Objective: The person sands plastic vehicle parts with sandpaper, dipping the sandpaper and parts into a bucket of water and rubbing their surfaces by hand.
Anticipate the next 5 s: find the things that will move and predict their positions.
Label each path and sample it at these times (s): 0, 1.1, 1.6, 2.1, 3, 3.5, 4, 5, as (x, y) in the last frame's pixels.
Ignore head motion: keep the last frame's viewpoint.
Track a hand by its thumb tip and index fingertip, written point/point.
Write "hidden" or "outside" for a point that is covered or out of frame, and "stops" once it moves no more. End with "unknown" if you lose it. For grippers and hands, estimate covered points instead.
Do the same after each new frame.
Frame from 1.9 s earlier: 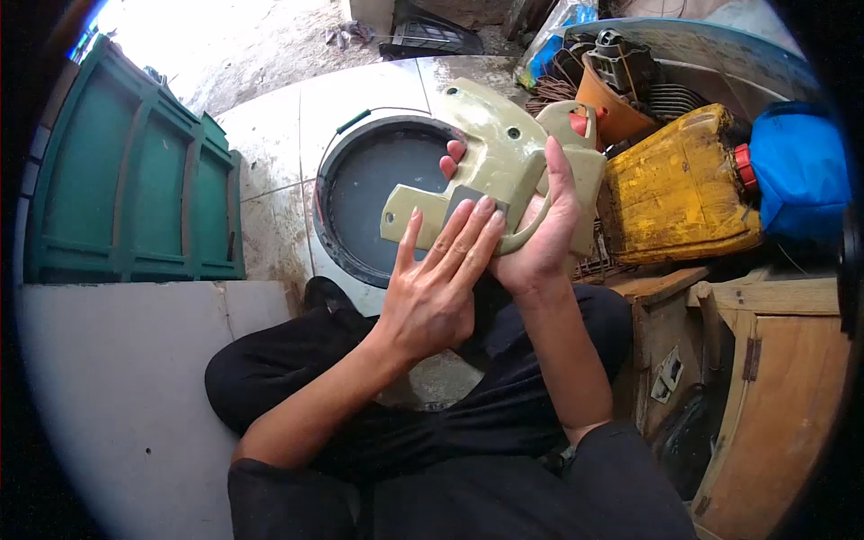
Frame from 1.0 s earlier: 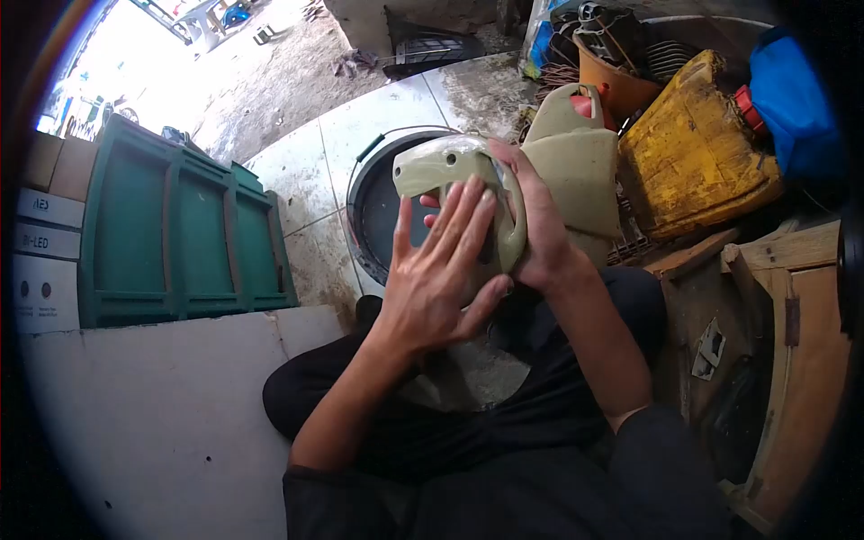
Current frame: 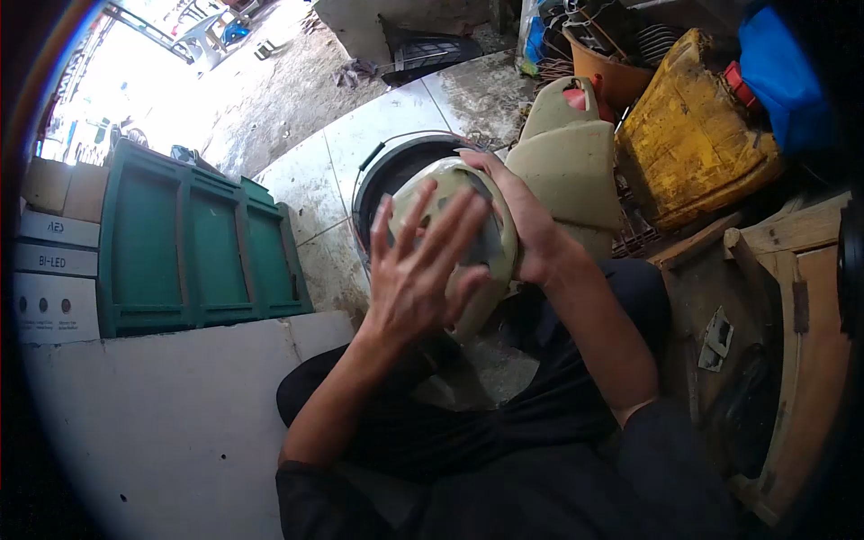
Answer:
olive U-shaped plastic cover with handle: (479, 223) (470, 231) (469, 226) (475, 211) (469, 204) (465, 195) (482, 172) (494, 165)
gray sandpaper piece: (479, 235) (470, 235) (469, 235) (474, 241) (461, 228) (460, 228) (468, 231) (442, 206)
left hand: (482, 265)/(480, 203) (471, 264)/(469, 212) (478, 276)/(471, 222) (481, 274)/(463, 217) (478, 270)/(452, 211) (477, 265)/(443, 204) (480, 286)/(488, 251) (435, 251)/(449, 206)
right hand: (466, 151)/(430, 189) (464, 155)/(433, 188) (466, 151)/(432, 188) (485, 137)/(433, 164) (495, 141)/(425, 159) (501, 138)/(426, 153) (534, 119)/(451, 134) (562, 113)/(515, 101)

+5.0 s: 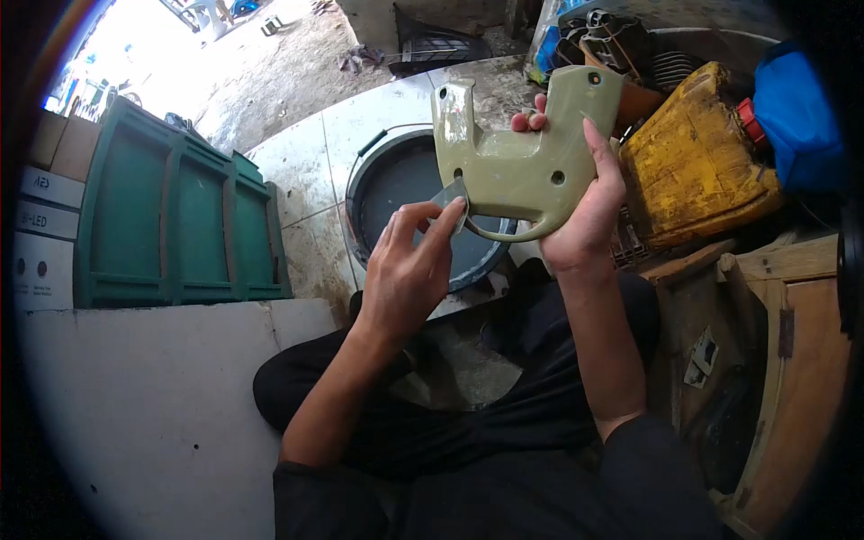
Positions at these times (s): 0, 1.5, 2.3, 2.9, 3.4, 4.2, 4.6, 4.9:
olive U-shaped plastic cover with handle: (513, 165) (505, 189) (508, 178) (501, 187) (504, 190) (507, 184) (503, 187) (499, 186)
gray sandpaper piece: (452, 200) (470, 231) (425, 204) hidden hidden hidden hidden hidden
left hand: (439, 246)/(462, 201) (459, 266)/(477, 229) (421, 209)/(434, 192) (476, 252)/(479, 209) (479, 261)/(488, 210) (452, 236)/(456, 185) (455, 244)/(474, 197) (448, 240)/(472, 195)
right hand: (589, 123)/(541, 104) (564, 174)/(532, 121) (581, 161)/(571, 121) (566, 171)/(547, 146) (568, 178)/(549, 155) (577, 176)/(560, 150) (570, 168)/(544, 145) (568, 164)/(541, 143)

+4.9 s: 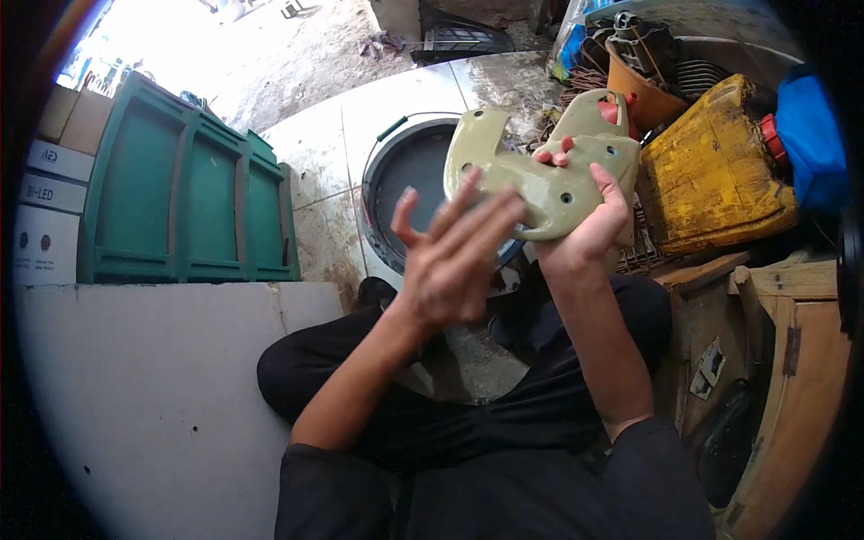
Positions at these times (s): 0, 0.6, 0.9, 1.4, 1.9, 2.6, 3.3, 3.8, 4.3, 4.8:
olive U-shaped plastic cover with handle: (524, 180) (517, 183) (504, 171) (529, 176) (521, 181) (518, 182) (524, 179) (518, 181) (526, 178) (523, 188)
gray sandpaper piece: hidden (500, 259) (489, 250) hidden hidden (416, 168) (412, 173) hidden hidden hidden
left hand: (470, 230)/(498, 186) (503, 254)/(510, 204) (490, 239)/(499, 199) (455, 211)/(455, 161) (458, 211)/(461, 166) (435, 192)/(424, 152) (429, 192)/(414, 152) (492, 275)/(515, 233) (450, 218)/(456, 171) (440, 203)/(426, 154)
right hand: (594, 163)/(568, 140) (583, 150)/(534, 129) (563, 169)/(504, 131) (608, 158)/(533, 124) (596, 162)/(521, 134) (598, 162)/(523, 127) (595, 160)/(522, 127) (590, 160)/(518, 131) (588, 163)/(519, 134) (577, 172)/(518, 150)

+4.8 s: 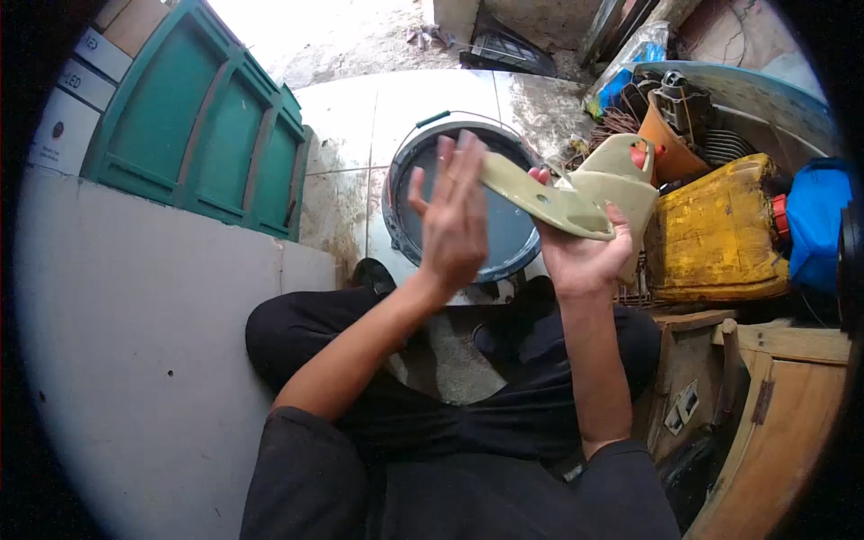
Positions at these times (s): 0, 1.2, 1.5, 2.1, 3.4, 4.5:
olive U-shaped plastic cover with handle: (560, 205) (575, 196) (573, 195) (560, 198) (561, 200) (566, 204)
left hand: (487, 198)/(487, 150) (524, 249)/(555, 212) (507, 231)/(530, 190) (483, 187)/(484, 149) (477, 186)/(471, 149) (524, 242)/(527, 194)
right hand: (613, 203)/(563, 171) (633, 198)/(581, 151) (634, 192)/(578, 149) (617, 191)/(567, 152) (615, 195)/(578, 147) (615, 198)/(583, 152)

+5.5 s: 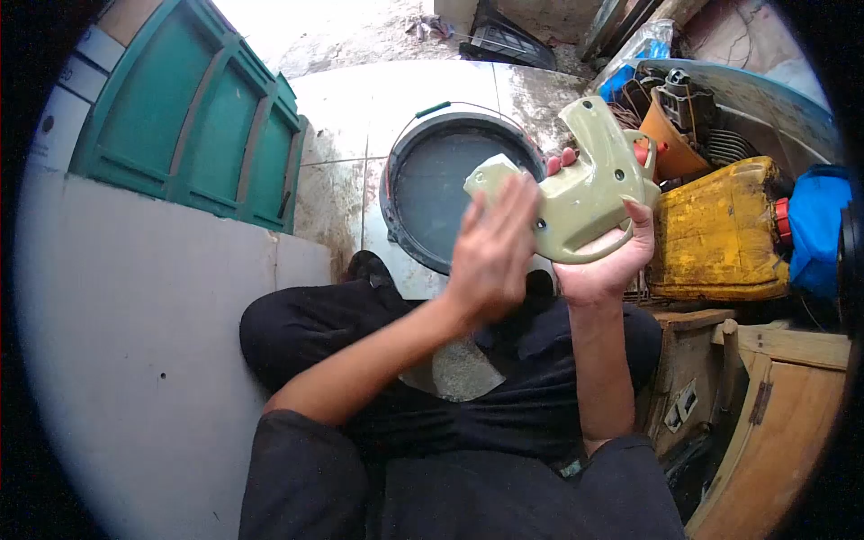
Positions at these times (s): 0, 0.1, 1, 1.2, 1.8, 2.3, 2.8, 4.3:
left hand: (524, 238)/(528, 185) (525, 253)/(544, 201) (475, 159)/(468, 131) (475, 166)/(468, 135) (500, 212)/(489, 165) (482, 188)/(473, 140) (485, 196)/(479, 149) (514, 234)/(527, 186)
right hand: (634, 198)/(592, 143) (637, 202)/(595, 144) (621, 208)/(576, 131) (617, 209)/(574, 135) (627, 204)/(582, 131) (641, 206)/(595, 133) (638, 202)/(593, 146) (630, 201)/(591, 146)

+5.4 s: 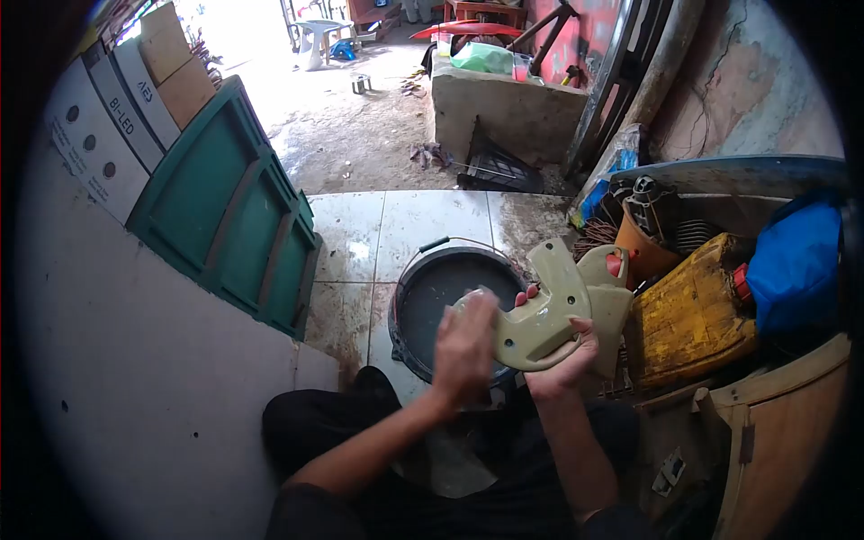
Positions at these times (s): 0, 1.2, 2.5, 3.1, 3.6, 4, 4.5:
left hand: (487, 336)/(486, 302) (492, 341)/(495, 308) (514, 366)/(537, 335) (482, 328)/(482, 294) (504, 351)/(519, 317) (487, 316)/(491, 285) (501, 343)/(504, 310)

